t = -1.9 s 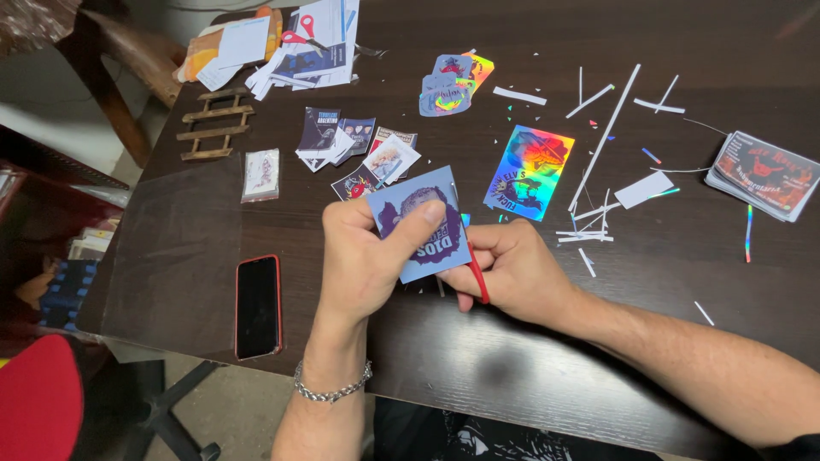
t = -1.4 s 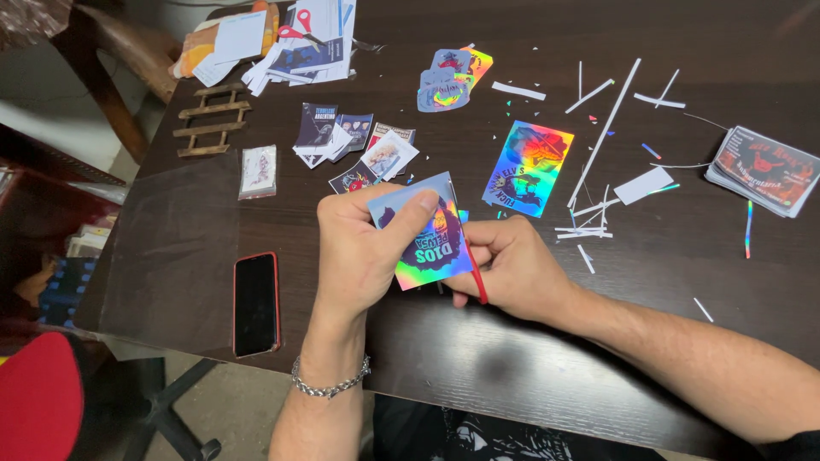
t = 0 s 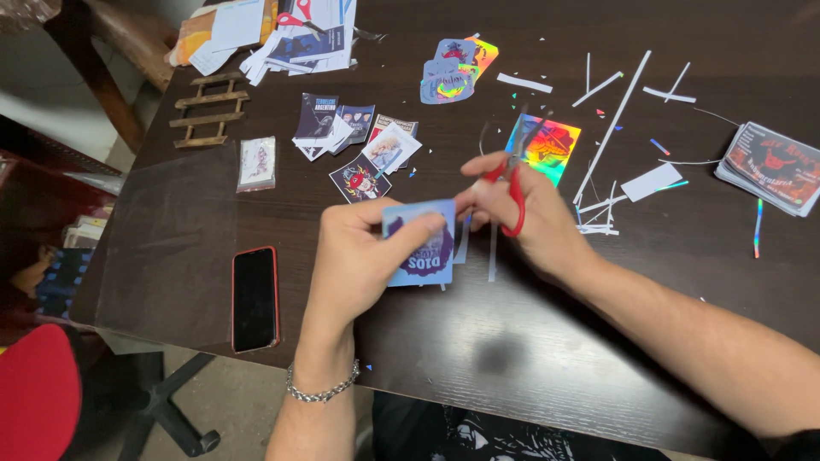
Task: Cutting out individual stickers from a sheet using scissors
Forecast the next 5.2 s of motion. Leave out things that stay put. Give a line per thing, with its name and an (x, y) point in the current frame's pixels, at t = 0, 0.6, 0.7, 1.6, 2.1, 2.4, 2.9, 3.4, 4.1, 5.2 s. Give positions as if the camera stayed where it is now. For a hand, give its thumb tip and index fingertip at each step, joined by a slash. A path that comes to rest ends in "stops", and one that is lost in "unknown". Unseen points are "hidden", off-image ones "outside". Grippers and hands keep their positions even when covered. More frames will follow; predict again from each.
holographic D10S portrait sticker: (419, 242) (411, 219) (402, 212) (387, 199) (390, 200) (389, 201) (389, 202) (390, 206) (401, 209) (406, 222)
red-handled scissors: (511, 177) (503, 184) (501, 184) (457, 244) (459, 245) (458, 244) (459, 247) (460, 248) (465, 250) (466, 253)
left hand: (438, 226)/(427, 233) (434, 239)/(434, 244) (429, 227)/(433, 232) (419, 208)/(425, 212) (422, 209)/(428, 215) (422, 212)/(428, 216) (425, 216)/(430, 221) (399, 217)/(405, 220) (423, 216)/(423, 243) (420, 222)/(416, 240)
right hand: (474, 188)/(465, 168) (457, 219)/(469, 186) (456, 220)/(466, 185) (428, 283)/(431, 265) (430, 284)/(434, 268) (430, 283)/(436, 270) (422, 287)/(431, 278) (426, 280)/(440, 285) (431, 284)/(444, 287) (430, 276)/(445, 289)

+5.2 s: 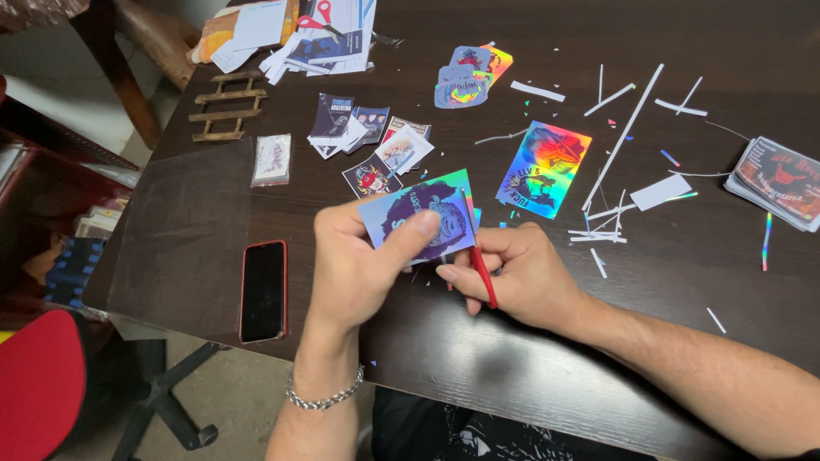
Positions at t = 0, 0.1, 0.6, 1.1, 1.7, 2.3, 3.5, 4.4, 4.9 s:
holographic D10S portrait sticker: (419, 219) (417, 223) (425, 229) (429, 238) (432, 241) (395, 173) (444, 213) (386, 192) (402, 201)
red-handled scissors: (477, 252) (475, 254) (481, 257) (484, 260) (511, 192) (509, 194) (512, 197) (461, 248) (460, 246)
left hand: (432, 220)/(428, 237) (422, 210)/(423, 225) (431, 215)/(432, 227) (439, 221)/(437, 235) (447, 234)/(430, 233) (401, 183)/(403, 191) (458, 240)/(453, 241) (410, 201)/(410, 206) (427, 210)/(431, 213)
right hand: (440, 274)/(454, 287) (440, 274)/(454, 287) (439, 278)/(451, 286) (443, 279)/(449, 280) (465, 230)/(473, 193) (462, 224)/(476, 196) (458, 222)/(475, 193) (437, 287)/(435, 259) (436, 280)/(437, 260)

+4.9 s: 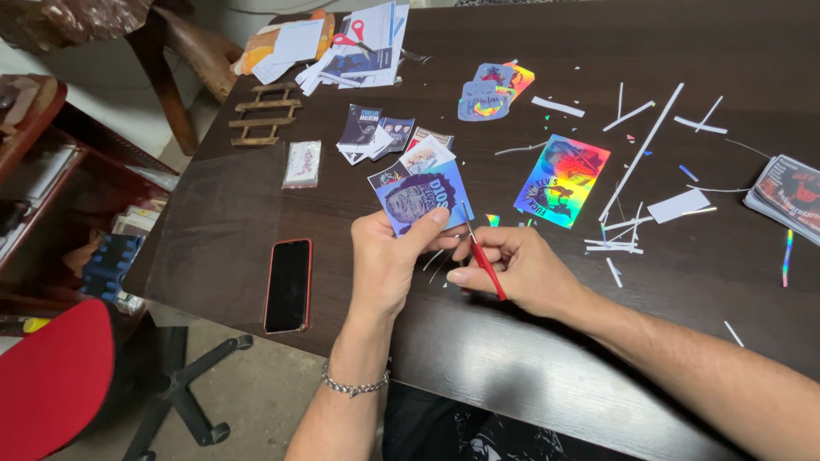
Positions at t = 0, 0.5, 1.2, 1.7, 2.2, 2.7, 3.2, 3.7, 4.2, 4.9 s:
holographic D10S portrait sticker: (424, 201) (426, 203) (428, 206) (429, 213) (432, 216) (435, 224) (434, 228) (438, 236) (426, 224) (449, 227)
red-handled scissors: (477, 248) (478, 249) (481, 254) (481, 258) (483, 256) (484, 257) (482, 258) (485, 261) (502, 226) (509, 215)
left hand: (447, 210)/(450, 213) (449, 211)/(452, 214) (455, 221)/(453, 230) (445, 217)/(442, 231) (447, 220)/(444, 236) (448, 227)/(447, 241) (440, 215)/(439, 229) (449, 223)/(447, 233) (432, 211)/(434, 225) (425, 237)/(430, 234)
right hand: (452, 279)/(454, 261) (451, 280)/(452, 265) (451, 280)/(458, 283) (452, 285)/(459, 286) (452, 281)/(460, 287) (452, 278)/(461, 286) (451, 279)/(462, 288) (450, 276)/(460, 288) (464, 240)/(469, 249) (472, 242)/(480, 198)

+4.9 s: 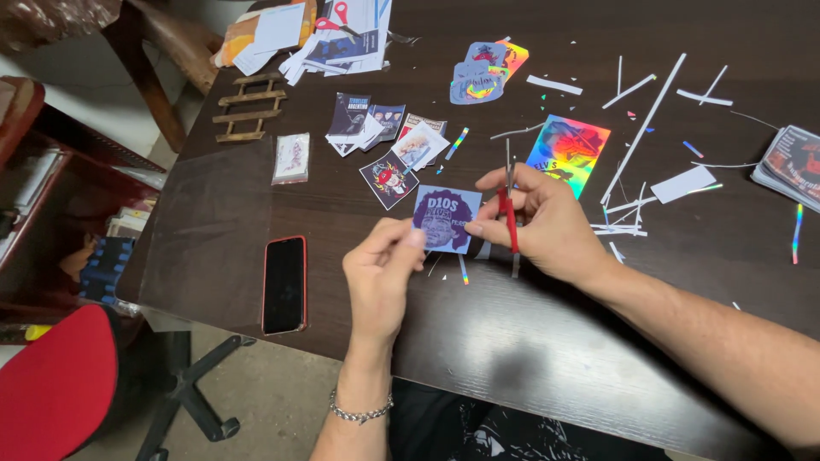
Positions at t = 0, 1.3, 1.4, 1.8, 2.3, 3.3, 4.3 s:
holographic D10S portrait sticker: (446, 219) (407, 125) (420, 91) (477, 26) (508, 75) (488, 90) (518, 210)
red-handled scissors: (509, 204) (740, 200) (744, 200) (743, 188) (745, 189) (743, 186) (575, 200)
left hand: (421, 231)/(427, 227) (400, 164)/(412, 174) (414, 132)/(424, 157) (466, 54)/(472, 83) (562, 131)/(542, 128) (490, 114)/(486, 69) (532, 205)/(528, 204)
right hand: (471, 234)/(477, 186) (676, 213)/(698, 189) (678, 216)/(698, 190) (687, 202)/(694, 188) (691, 203)/(695, 187) (691, 202)/(694, 187) (528, 220)/(544, 188)

